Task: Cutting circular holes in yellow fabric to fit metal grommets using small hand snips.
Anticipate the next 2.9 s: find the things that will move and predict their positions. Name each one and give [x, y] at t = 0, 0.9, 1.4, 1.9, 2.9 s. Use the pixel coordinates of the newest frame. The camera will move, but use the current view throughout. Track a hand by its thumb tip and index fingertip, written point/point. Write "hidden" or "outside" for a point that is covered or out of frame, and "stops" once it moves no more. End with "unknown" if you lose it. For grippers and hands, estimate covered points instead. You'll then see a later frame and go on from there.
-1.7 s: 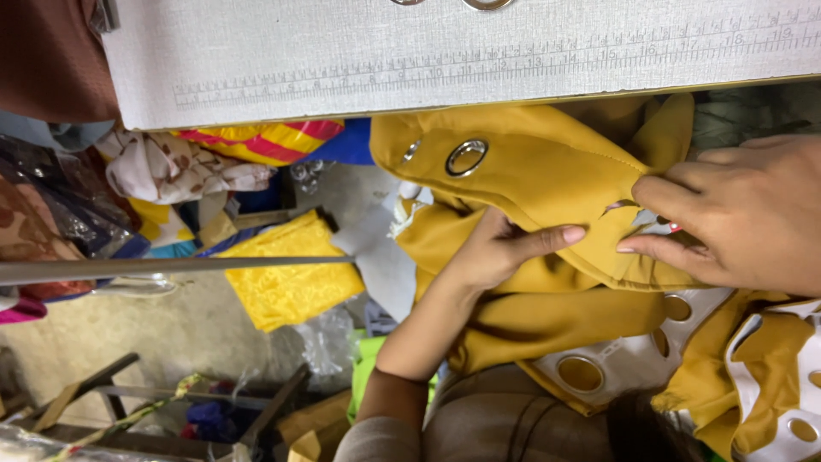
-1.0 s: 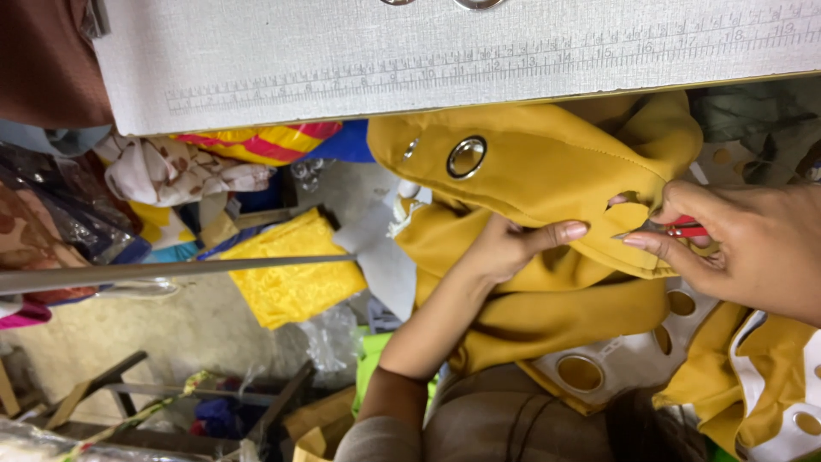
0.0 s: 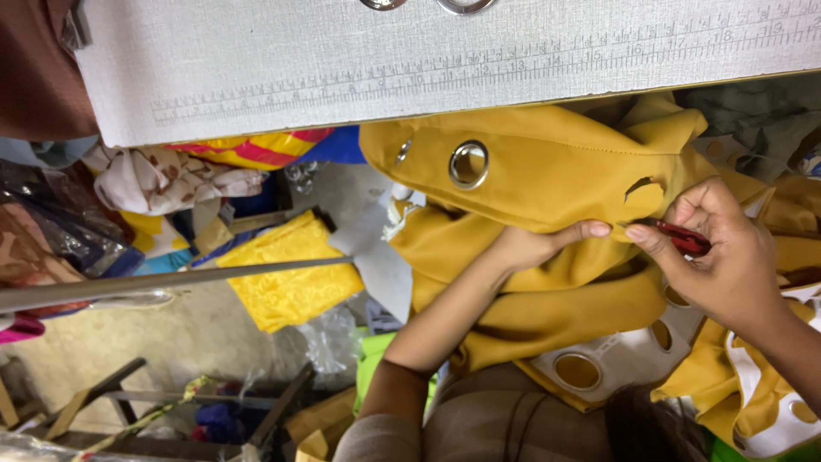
mustard yellow curtain fabric: [552, 199] [565, 207] [564, 214] [542, 206] [531, 203]
red hand snips: [680, 237] [678, 248] [657, 231] [667, 206] [675, 186]
left hand: [603, 229]/[607, 201] [619, 228]/[616, 214] [612, 231]/[616, 202] [590, 215]/[584, 202] [588, 222]/[577, 208]
right hand: [635, 232]/[685, 227] [647, 222]/[683, 242] [650, 221]/[672, 245] [673, 197]/[660, 229] [611, 199]/[635, 211]

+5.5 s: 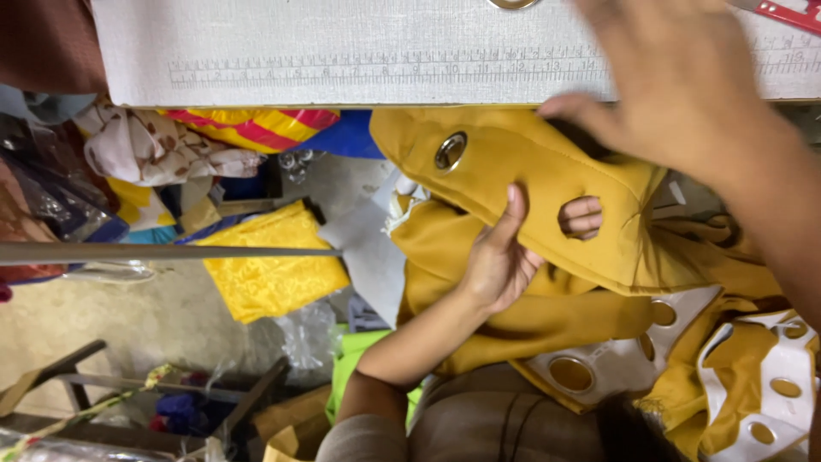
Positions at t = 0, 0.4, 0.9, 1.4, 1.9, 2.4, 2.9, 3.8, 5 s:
mustard yellow curtain fabric: [545, 212] [539, 209] [536, 195] [552, 220] [553, 226] [555, 225] [550, 229] [564, 235] [546, 189]
silver metal grommet ring: [513, 3] [615, 99] [592, 205] [593, 189] [575, 166] [566, 156] [547, 157] [564, 161] [651, 173]
left hand: [517, 189]/[581, 193] [504, 188]/[578, 192] [559, 210]/[570, 185] [573, 184]/[575, 191] [557, 163]/[524, 197] [541, 171]/[530, 164] [571, 159]/[554, 146] [578, 182]/[540, 207] [608, 241]/[612, 209]
right hand: [541, 105]/outside [626, 121]/[616, 130] [592, 240]/[582, 229] [592, 207]/[600, 186] [569, 180]/[610, 184] [571, 166]/[601, 168] [560, 159]/[571, 170] [576, 170]/[586, 179] [714, 218]/[699, 170]

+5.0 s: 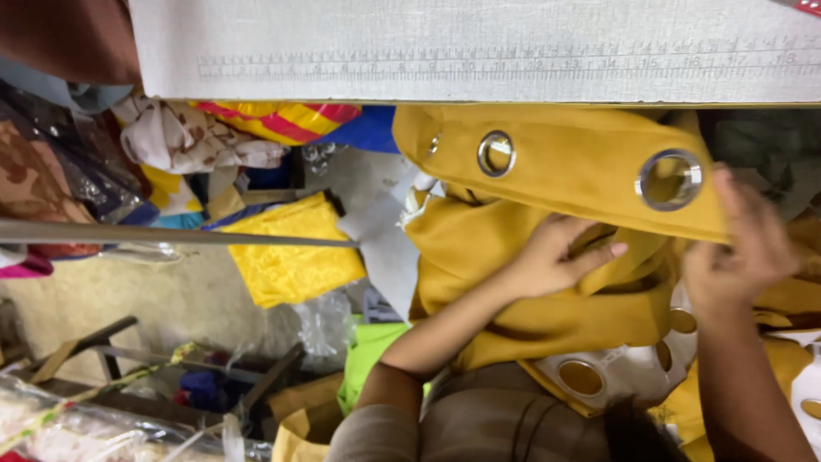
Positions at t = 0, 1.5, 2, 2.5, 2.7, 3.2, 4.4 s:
mustard yellow curtain fabric: [558, 193] [588, 236] [574, 255] [557, 222] [556, 212] [551, 209] [563, 210]
red hand snips: [804, 5] [804, 5] [804, 5] [695, 228] [641, 254] [593, 225] [633, 237]
silver metal grommet ring: [668, 180] [429, 167] [418, 148] [417, 150] [438, 138] [444, 141] [457, 140]
left hand: [620, 248]/[626, 215] [427, 238]/[509, 198] [390, 243]/[465, 211] [534, 222]/[516, 201] [579, 224]/[566, 212] [574, 219]/[563, 210] [583, 228]/[570, 209]
right hand: [735, 228]/[720, 178] [749, 342]/[717, 290] unknown

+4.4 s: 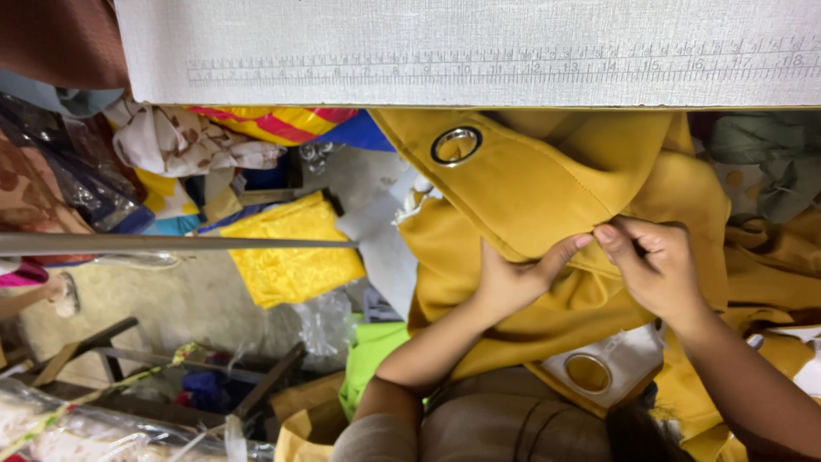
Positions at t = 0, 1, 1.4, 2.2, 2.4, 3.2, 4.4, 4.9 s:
mustard yellow curtain fabric: [564, 218] [565, 215] [563, 214] [566, 208] [567, 208] [569, 218] [578, 202] [592, 202]
red hand snips: [638, 249] [665, 248] [659, 250] [627, 261] [621, 258] [627, 240] [660, 253] [681, 263]
silver metal grommet ring: [455, 145] [479, 144] [491, 144] [522, 158] [526, 160] [493, 146] [484, 134] [496, 139]
left hand: [585, 236]/[572, 217] [597, 246]/[586, 215] [598, 246]/[595, 215] [594, 270]/[592, 252] [591, 265]/[588, 257] [594, 242]/[588, 234] [573, 221]/[579, 218] [603, 227]/[604, 211]
right hand: [602, 229]/[605, 258] [617, 242]/[617, 246] [612, 250]/[625, 251] [620, 270]/[681, 276] [629, 259]/[672, 281] [598, 242]/[680, 265] [615, 251]/[672, 247] [638, 243]/[692, 252]

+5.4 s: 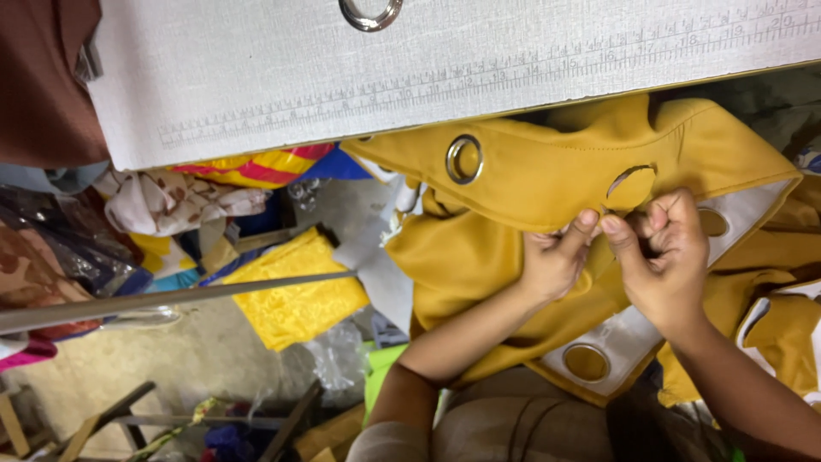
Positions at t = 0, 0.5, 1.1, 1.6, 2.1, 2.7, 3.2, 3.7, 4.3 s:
mustard yellow curtain fabric: [558, 205] [557, 209] [535, 222] [507, 211] [509, 212] [509, 214] [531, 244] [533, 251] [525, 232]
red hand snips: [638, 236] [626, 225] [731, 176] [686, 17] stops
silver metal grommet ring: [464, 159] [462, 170] [434, 143] [422, 155] [422, 158] [430, 157] [441, 129] [443, 128] [375, 164]
silver metal grommet ring: [371, 8] [371, 8] [371, 8] [371, 8] [619, 112] [555, 224] [547, 200] [544, 197] [478, 216]
left hand: [591, 215]/[586, 192] [593, 218]/[598, 259] [510, 199]/[551, 225] [475, 223]/[531, 208] [487, 228]/[544, 209] [538, 242]/[546, 208] [524, 195]/[526, 195] [525, 194]/[515, 203] [406, 193]/[406, 188]
right hand: [611, 219]/[654, 233] [610, 215]/[632, 240] [712, 168]/[745, 156] unknown

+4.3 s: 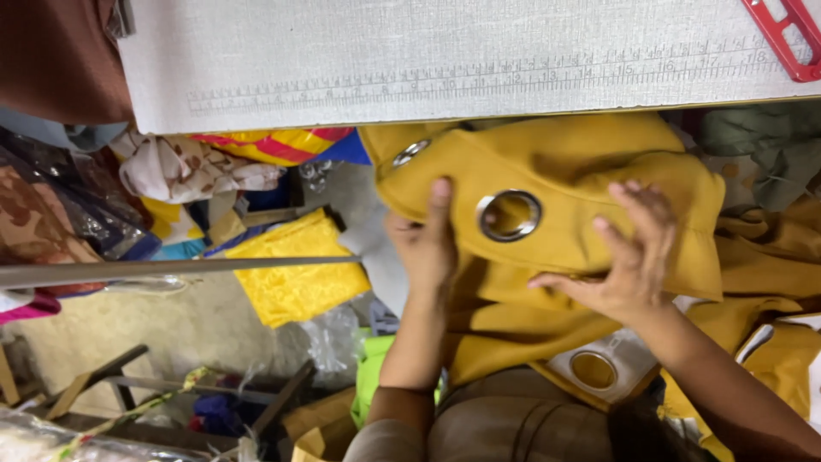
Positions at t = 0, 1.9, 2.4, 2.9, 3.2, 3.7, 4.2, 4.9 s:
mustard yellow curtain fabric: [558, 237] [552, 239] [555, 226] [548, 223] [548, 223] [548, 219] [549, 226] [544, 225]
red hand snips: [785, 32] [785, 32] [741, 218] [612, 244] [603, 240] [597, 235] [640, 249] [647, 248]
silver metal grommet ring: [508, 216] [381, 158] [375, 149] [389, 190] [398, 196] [407, 182] [411, 186] [414, 179]
left hand: [438, 185]/[437, 180] [505, 223]/[492, 197] [523, 201]/[490, 177] [499, 241]/[562, 240] [552, 255]/[577, 246] [574, 235]/[565, 228] [584, 255]/[575, 233] [588, 249]/[577, 221]
right hand: [545, 279]/[607, 211] [649, 148]/[766, 22] [730, 224]/[734, 201] [604, 247]/[592, 246] [600, 247]/[598, 252] [603, 238]/[594, 255] [597, 245]/[596, 246] [605, 238]/[608, 250]

